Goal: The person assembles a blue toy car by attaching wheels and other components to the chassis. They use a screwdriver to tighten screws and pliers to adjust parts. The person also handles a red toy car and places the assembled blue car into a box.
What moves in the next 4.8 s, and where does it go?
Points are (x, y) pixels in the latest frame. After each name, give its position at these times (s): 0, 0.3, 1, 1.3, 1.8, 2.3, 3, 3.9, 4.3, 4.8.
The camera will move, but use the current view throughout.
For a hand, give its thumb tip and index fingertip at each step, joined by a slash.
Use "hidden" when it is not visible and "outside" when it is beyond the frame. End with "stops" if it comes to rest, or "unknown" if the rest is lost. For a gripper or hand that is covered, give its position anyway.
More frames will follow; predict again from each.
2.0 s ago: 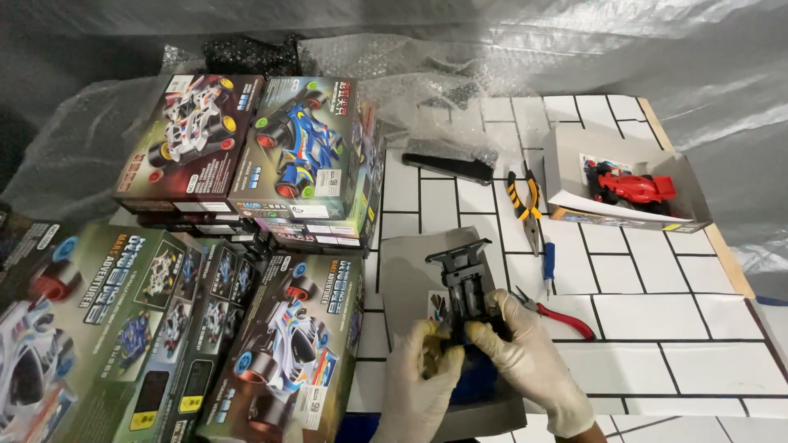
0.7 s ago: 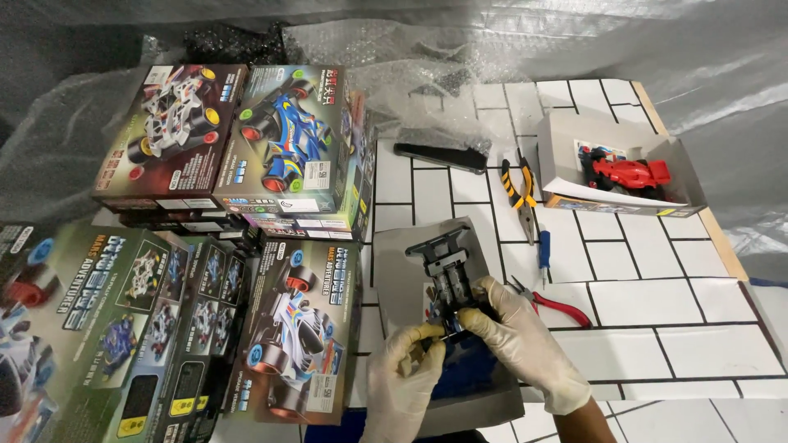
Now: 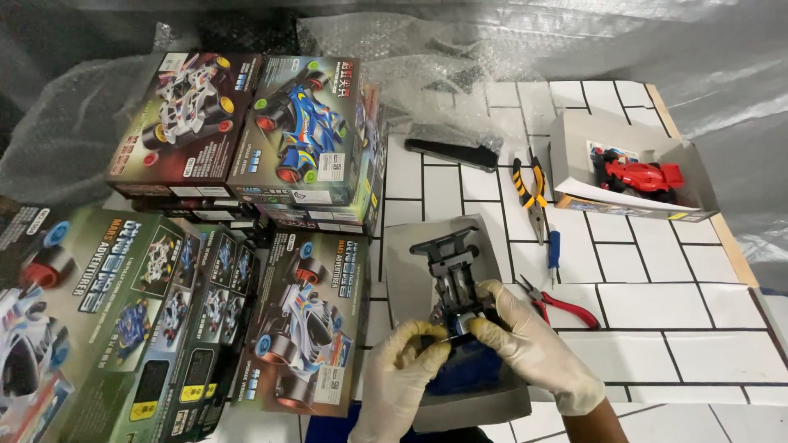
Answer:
black toy car chassis: (456, 283) (453, 283) (457, 289) (455, 288) (450, 291) (480, 261) (434, 285) stops
stubby black-handled screwdriver: (425, 346) (426, 346) (430, 348) (427, 349) (422, 351) (390, 346) (394, 346) (430, 370) (412, 362) (453, 343)
small silver motor: (463, 324) (460, 324) (468, 324) (465, 325) (460, 329) (484, 296) (450, 307) stops
left hand: (449, 346)/(445, 335) (448, 348)/(445, 334) (451, 352)/(444, 338) (449, 354)/(437, 336) (444, 355)/(439, 334) (409, 338)/(419, 325) (420, 349)/(402, 322) (449, 372)/(415, 369) (429, 370)/(418, 352) (427, 327)/(433, 323)
right hand: (470, 317)/(457, 297) (468, 317)/(458, 296) (486, 318)/(459, 304) (487, 313)/(456, 294) (467, 319)/(458, 290) (492, 291)/(489, 277) (477, 287)/(462, 258) (436, 348)/(448, 362) (472, 273)/(454, 253) (432, 345)/(427, 317)

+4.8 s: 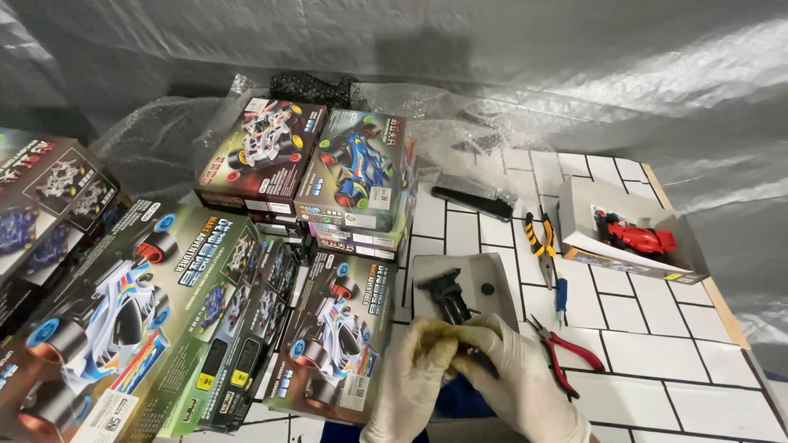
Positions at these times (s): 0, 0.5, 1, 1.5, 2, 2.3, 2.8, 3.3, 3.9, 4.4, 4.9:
stubby black-handled screwdriver: (474, 357) (482, 359) (503, 379) (505, 394) (509, 405) (514, 396) (489, 403) (511, 397) (505, 392) (507, 396) (505, 400)
left hand: (453, 340)/(456, 339) (435, 355)/(439, 346) (468, 370)/(467, 363) (475, 390)/(474, 382) (487, 404)/(483, 392) (470, 394)/(459, 376) (476, 399)/(471, 391) (472, 391)/(467, 379) (470, 386)/(465, 377) (472, 389)/(468, 381) (475, 398)/(469, 391)
right hand: (454, 359)/(453, 331) (454, 354)/(457, 337) (479, 375)/(486, 359) (489, 392)/(494, 375) (496, 404)/(489, 377) (504, 395)/(492, 366) (470, 408)/(484, 342) (484, 390)/(488, 371) (481, 383)/(486, 370) (479, 388)/(487, 374) (489, 398)/(487, 380)

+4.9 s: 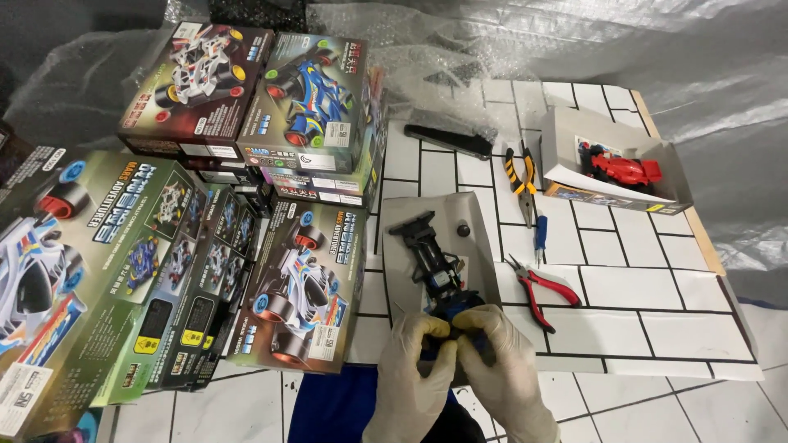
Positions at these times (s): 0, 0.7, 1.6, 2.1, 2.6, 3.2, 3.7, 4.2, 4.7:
black toy car chassis: (430, 257) (430, 258) (446, 261) (462, 277) (423, 285) (408, 280) (401, 277) (412, 290) (404, 287)
stubby black-handled screwdriver: (479, 343) hidden hidden hidden hidden (461, 296) (492, 300) (466, 312) (495, 309)
small silver motor: (441, 279) (440, 280) (464, 284) (454, 285) (446, 286) (438, 287) hidden hidden hidden
left hand: (448, 344)/(442, 337) (415, 318)/(408, 305) (447, 311)/(436, 273) (443, 292)/(443, 258) (425, 302)/(436, 294) (418, 276)/(412, 270) (413, 272)/(401, 258) (426, 287)/(425, 267) (403, 295)/(410, 283)
right hand: (463, 342)/(461, 325) (442, 298)/(454, 252) (462, 299)/(485, 278) (482, 291)/(494, 279) (442, 301)/(454, 259) (430, 295)/(455, 287) (471, 289)/(461, 291) (441, 291)/(449, 296) (464, 292)/(469, 279)

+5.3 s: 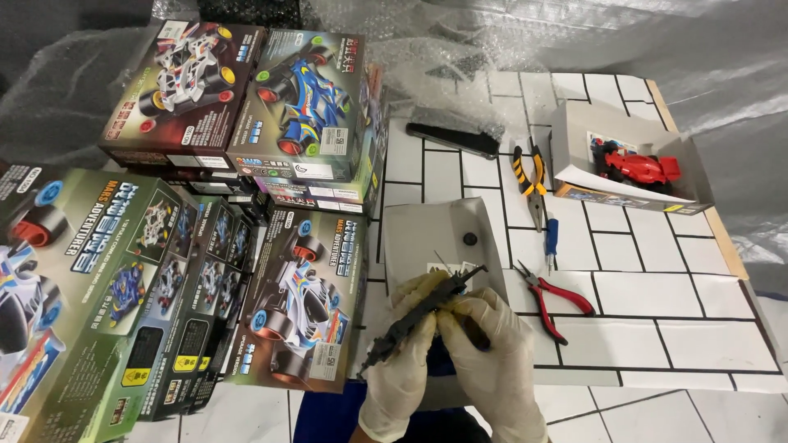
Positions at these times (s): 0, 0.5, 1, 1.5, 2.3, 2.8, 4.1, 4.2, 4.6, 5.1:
black toy car chassis: (419, 315) (423, 319) (414, 316) (457, 330) (432, 301) (464, 319) (409, 290) (409, 293) (405, 292) (417, 328)
stubby black-handled screwdriver: (473, 332) (472, 333) (462, 335) (477, 321) (482, 312) (483, 310) (504, 319) (496, 321) hidden hidden
left hand: (430, 309)/(441, 279) (433, 318)/(434, 302) (429, 307)/(426, 289) (451, 314)/(447, 286) (438, 314)/(434, 270) (468, 341)/(452, 285) (378, 305)/(391, 288) (374, 303)/(387, 284) (377, 302)/(383, 280) (406, 311)/(414, 269)
right hand: (442, 315)/(446, 312) (441, 319)/(447, 323) (439, 316)/(443, 317) (483, 292)/(474, 308) (455, 294)/(453, 295) (458, 298)/(456, 301) (471, 302)/(471, 293) (463, 305)/(460, 288) (417, 306)/(416, 275) (422, 290)/(413, 267)

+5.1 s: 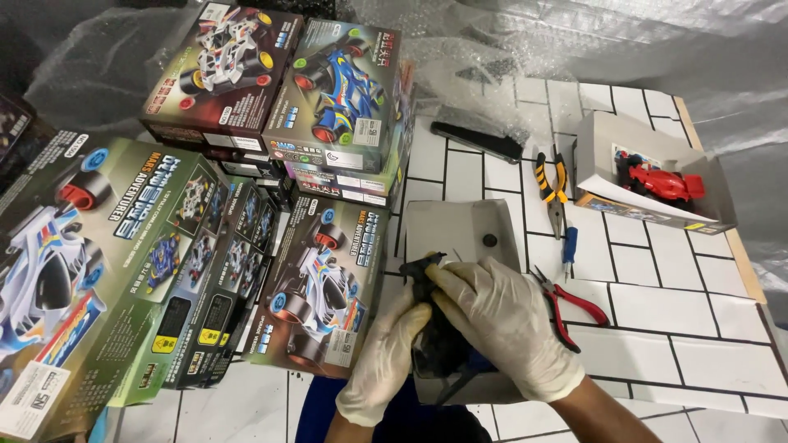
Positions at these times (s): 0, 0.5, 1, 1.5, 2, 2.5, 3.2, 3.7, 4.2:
black toy car chassis: (435, 322) (445, 337) (442, 327) (449, 335) (445, 321) (444, 325) (454, 271) (442, 252) (442, 252)
stubby black-handled screwdriver: hidden hidden (498, 305) (501, 311) (505, 317) (478, 314) (533, 299) (521, 306) (507, 314)
small silver motor: hidden hidden hidden hidden hidden hidden hidden (488, 298) (454, 312)
small black motor holder: hidden hidden hidden hidden hidden hidden hidden (498, 299) (473, 309)
left hand: (425, 304)/(434, 264) (438, 313)/(445, 289) (437, 310)/(437, 272) (448, 317)/(442, 273) (344, 405)/(408, 299) (434, 315)/(438, 282) (450, 262)/(421, 222) (484, 318)/(484, 284) (456, 322)/(461, 304)
right hand: (439, 286)/(433, 263) (455, 281)/(441, 275) (472, 290)/(471, 266) (453, 301)/(456, 288) (477, 303)/(471, 279) (460, 296)/(459, 286) (525, 299)/(508, 267) (478, 308)/(484, 279) (486, 312)/(473, 294)

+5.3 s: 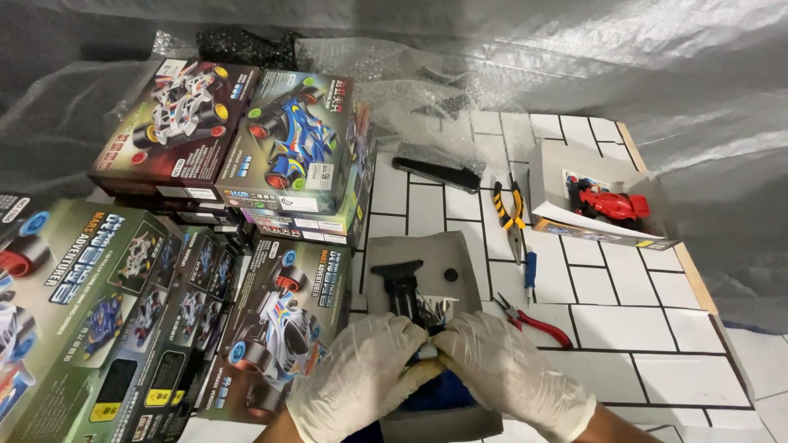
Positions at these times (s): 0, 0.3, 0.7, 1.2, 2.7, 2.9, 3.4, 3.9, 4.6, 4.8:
black toy car chassis: (403, 295) (403, 295) (403, 295) (403, 295) (404, 336) (404, 298) (399, 276) stops
stubby black-handled screwdriver: hidden hidden hidden (494, 329) (491, 342) (488, 337) (469, 353) (470, 348) (472, 347) (472, 354)
small silver motor: (427, 351) (426, 350) (444, 343) hidden hidden (427, 272) stops
left hand: (443, 361)/(417, 352) (441, 360)/(418, 358) (457, 356)/(435, 348) (421, 321)/(411, 315) (425, 287)/(427, 272) (414, 348)/(402, 307) (408, 339)/(397, 323) (433, 376)/(419, 349) (432, 381)/(419, 354) (423, 388)/(417, 362)
right hand: (441, 347)/(439, 342) (438, 350)/(448, 352) (453, 344)/(454, 353) (477, 329)/(470, 328) (469, 336)/(464, 315) (466, 339)/(466, 332) (461, 359)/(469, 340) (459, 358)/(463, 331) (463, 353)/(457, 318) (462, 355)/(451, 337)

